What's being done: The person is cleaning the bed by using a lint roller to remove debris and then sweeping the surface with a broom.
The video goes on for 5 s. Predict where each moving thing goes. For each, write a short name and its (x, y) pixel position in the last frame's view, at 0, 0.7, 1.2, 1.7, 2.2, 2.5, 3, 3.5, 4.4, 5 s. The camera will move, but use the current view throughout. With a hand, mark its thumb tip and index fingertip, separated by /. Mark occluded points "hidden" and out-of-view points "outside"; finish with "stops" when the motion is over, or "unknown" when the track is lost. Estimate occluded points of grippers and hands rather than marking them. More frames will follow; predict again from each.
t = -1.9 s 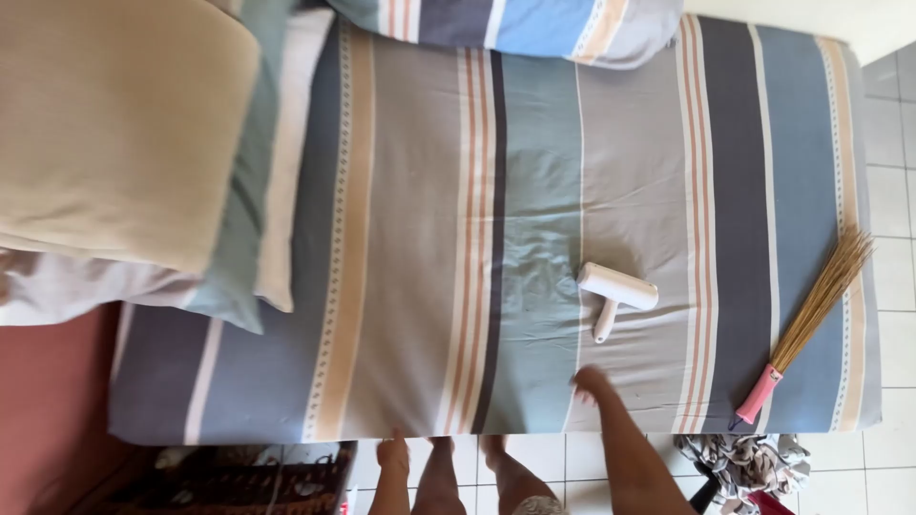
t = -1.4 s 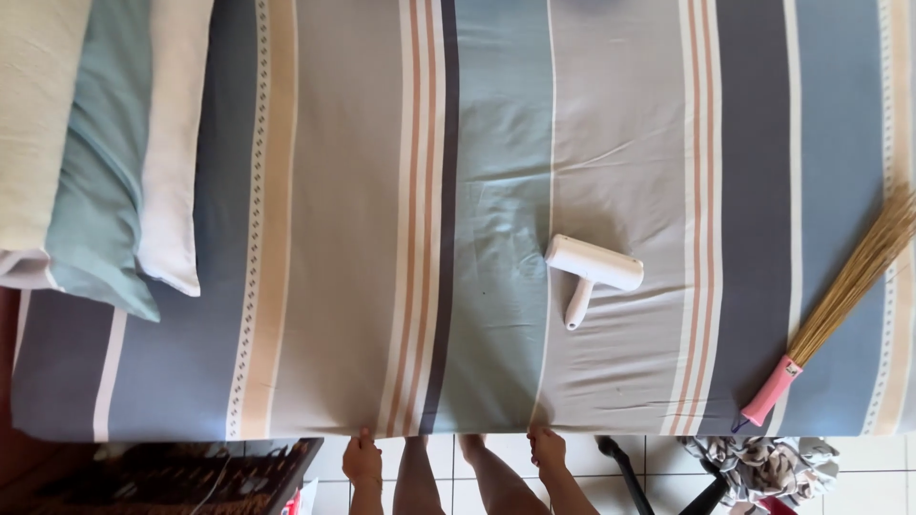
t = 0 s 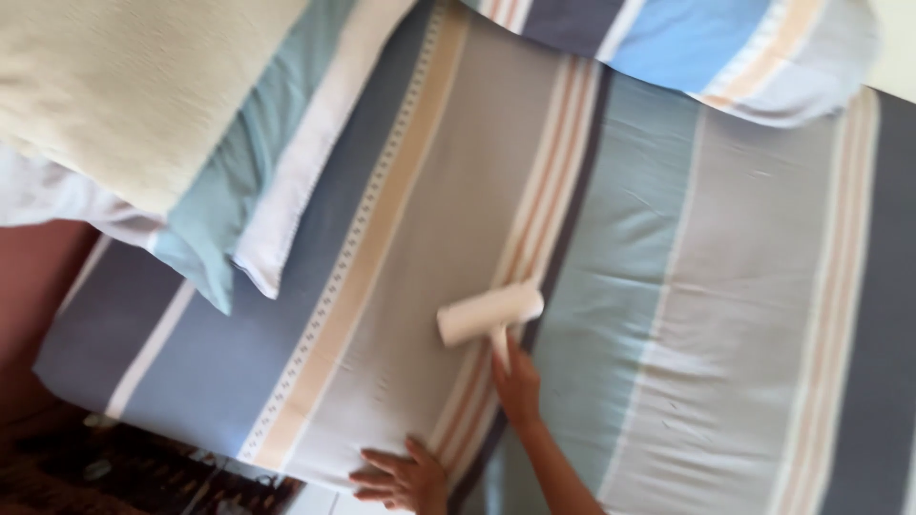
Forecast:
white lint roller: (491, 316) (522, 262) (459, 121) (379, 158) (596, 228) (426, 185) (709, 190) (697, 202) (692, 397) (774, 326)
left hand: (410, 439)/(361, 455) (463, 313)/(449, 278) (460, 324)/(449, 286) (465, 322)/(453, 283) (463, 329)/(451, 289) (458, 336)/(446, 298) (442, 328)/(430, 290) (448, 314)/(436, 280) (526, 309)/(534, 281) (663, 311)/(664, 275)
right hand: (498, 355)/(509, 334) (526, 300)/(539, 281) (469, 153)/(476, 130) (408, 183)/(403, 159) (619, 250)/(624, 237) (454, 204)/(453, 185) (709, 213)/(720, 207) (691, 223)/(695, 226) (680, 430)/(701, 422) (772, 359)/(790, 344)

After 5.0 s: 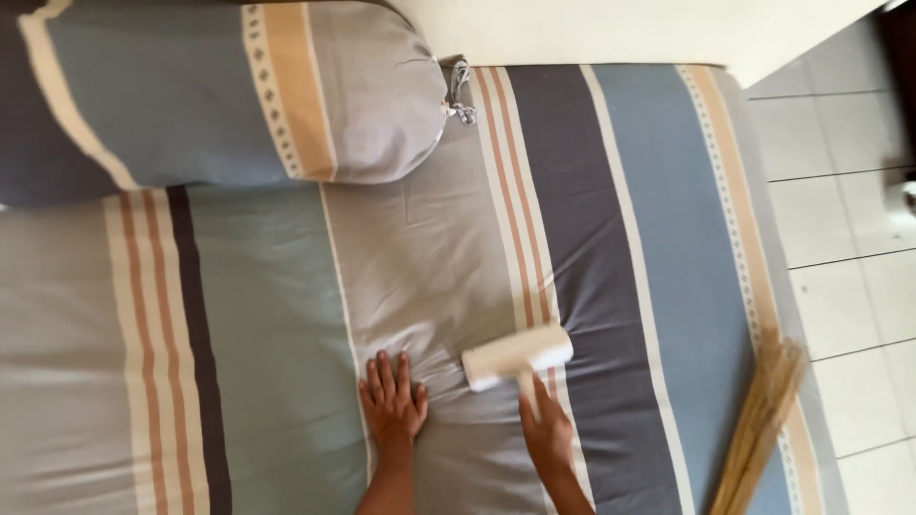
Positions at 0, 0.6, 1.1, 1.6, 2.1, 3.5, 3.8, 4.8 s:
white lint roller: (518, 358) (484, 155) (549, 156) (576, 168) (581, 108) (565, 89) (550, 75) (660, 158)
left hand: (423, 384)/(401, 352) (418, 390)/(397, 359) (417, 385)/(396, 355) (413, 384)/(391, 353) (411, 387)/(389, 358) (515, 340)/(505, 307) (510, 335)/(498, 303) (500, 340)/(479, 311)
right hand: (525, 398)/(535, 374) (493, 187)/(502, 164) (551, 193)/(558, 179) (583, 202)/(590, 181) (589, 138)/(591, 128) (566, 113)/(571, 94) (552, 95)/(557, 100) (655, 192)/(668, 176)

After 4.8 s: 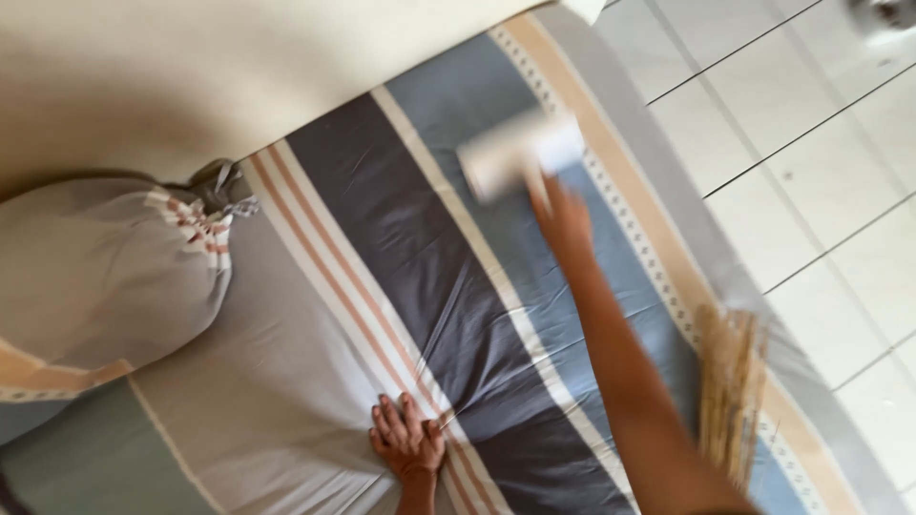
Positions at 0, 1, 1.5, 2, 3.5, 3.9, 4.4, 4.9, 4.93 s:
white lint roller: (522, 154) (513, 76) (334, 150) (330, 172) (617, 171) (601, 463) outside outside outside
left hand: (433, 420)/(404, 394) (440, 424)/(411, 399) (442, 419)/(413, 394) (444, 418)/(416, 389) (436, 415)/(410, 389) (433, 441)/(415, 416) outside outside outside
right hand: (534, 194)/(540, 171) (490, 102)/(516, 91) (336, 190)/(355, 159) (361, 191)/(361, 166) (616, 211)/(640, 197) outside/(624, 496) outside outside outside

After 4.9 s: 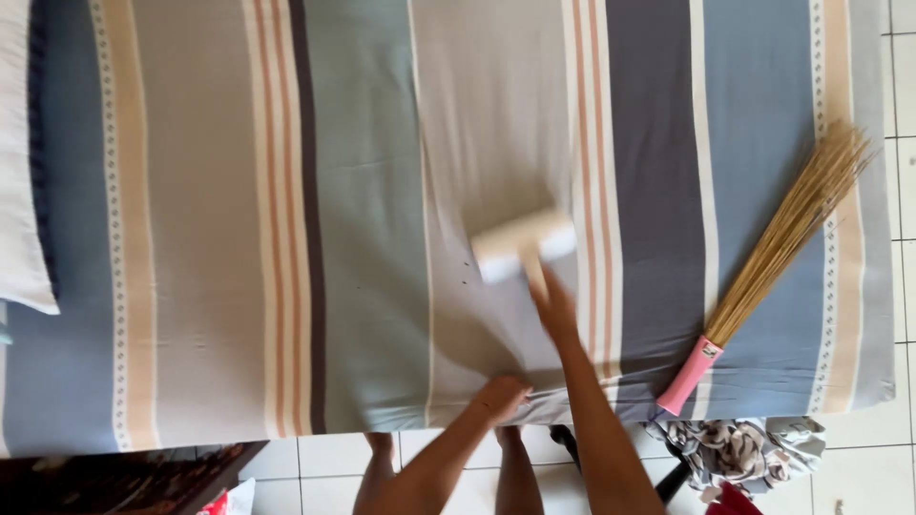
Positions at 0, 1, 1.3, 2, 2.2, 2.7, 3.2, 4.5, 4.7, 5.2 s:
white lint roller: (524, 246) (528, 351) (313, 250) (455, 307) (267, 302) outside (304, 293) (428, 344) (548, 324) (854, 320)
stick broom with pink handle: (759, 276) (759, 276) (759, 276) (759, 276) (759, 276) (759, 276) (759, 276) (759, 276) (759, 276) (744, 260)
left hand: (529, 401)/(526, 397) (412, 410)/(415, 420) (365, 425)/(374, 423) (278, 368)/(272, 349) (307, 384)/(263, 360) (199, 363)/(152, 367) (178, 375)/(138, 387) (367, 377)/(354, 370) (384, 373)/(358, 375) (668, 373)/(667, 330)
right hand: (531, 289)/(544, 267) (544, 384)/(553, 368) (346, 272)/(345, 253) (474, 327)/(483, 328) (299, 309)/(302, 291) outside/(13, 336) (328, 304)/(327, 280) (451, 360)/(456, 341) (579, 345)/(580, 322) (863, 362)/(846, 352)

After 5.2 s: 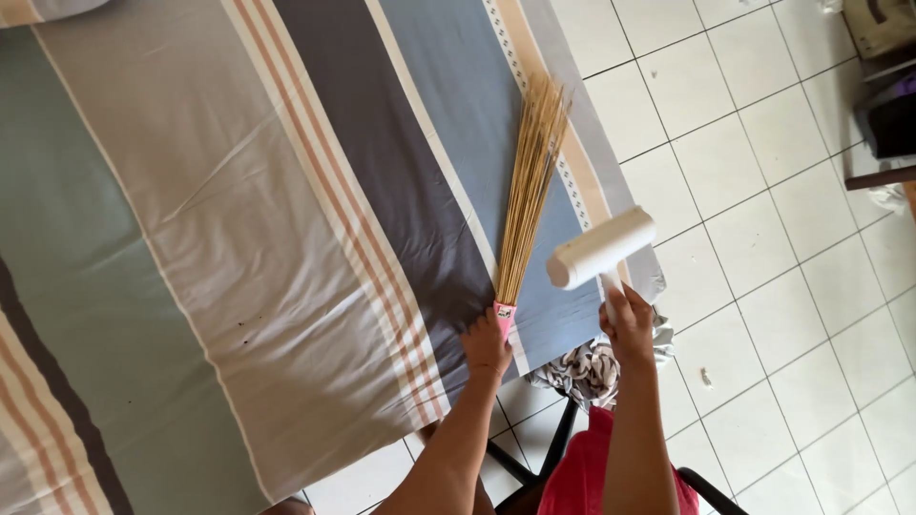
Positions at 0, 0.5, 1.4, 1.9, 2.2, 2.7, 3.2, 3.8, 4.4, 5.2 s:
white lint roller: (601, 250) (347, 348) (464, 286) (557, 190) (518, 168) (599, 236) (502, 147) (521, 101) outside (602, 294)
stick broom with pink handle: (524, 222) (227, 211) (232, 231) stops
left hand: (506, 344)/(489, 307) (306, 321)/(266, 313) (440, 419)/(447, 418) (483, 390)/(464, 364) (473, 396)/(455, 361) (433, 302)/(421, 275) (475, 284)/(428, 244) (420, 169)/(390, 142) (416, 184)/(389, 163) (481, 293)/(472, 260)
right hand: (613, 286)/(608, 278) (367, 359)/(373, 340) (481, 309)/(488, 301) (561, 219)/(563, 241) (527, 187)/(528, 191) (604, 255)/(597, 281) (519, 169)/(533, 165) (529, 128)/(533, 139) outside (598, 316)/(609, 329)

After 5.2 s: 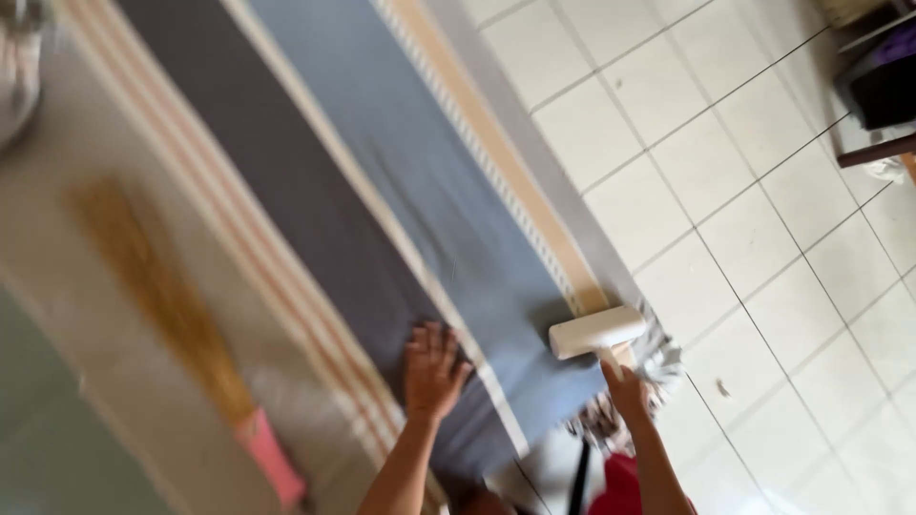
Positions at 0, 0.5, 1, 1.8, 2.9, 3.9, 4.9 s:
white lint roller: (597, 333) (372, 351) (530, 422) (515, 471) outside hidden hidden
left hand: (468, 365)/(453, 332) (468, 476)/(456, 460) (439, 492)/(433, 482) outside outside outside outside
right hand: (596, 360)/(610, 369) (394, 365)/(410, 348) (544, 452)/(548, 450) outside/(521, 498) outside outside (429, 490)/(436, 488)

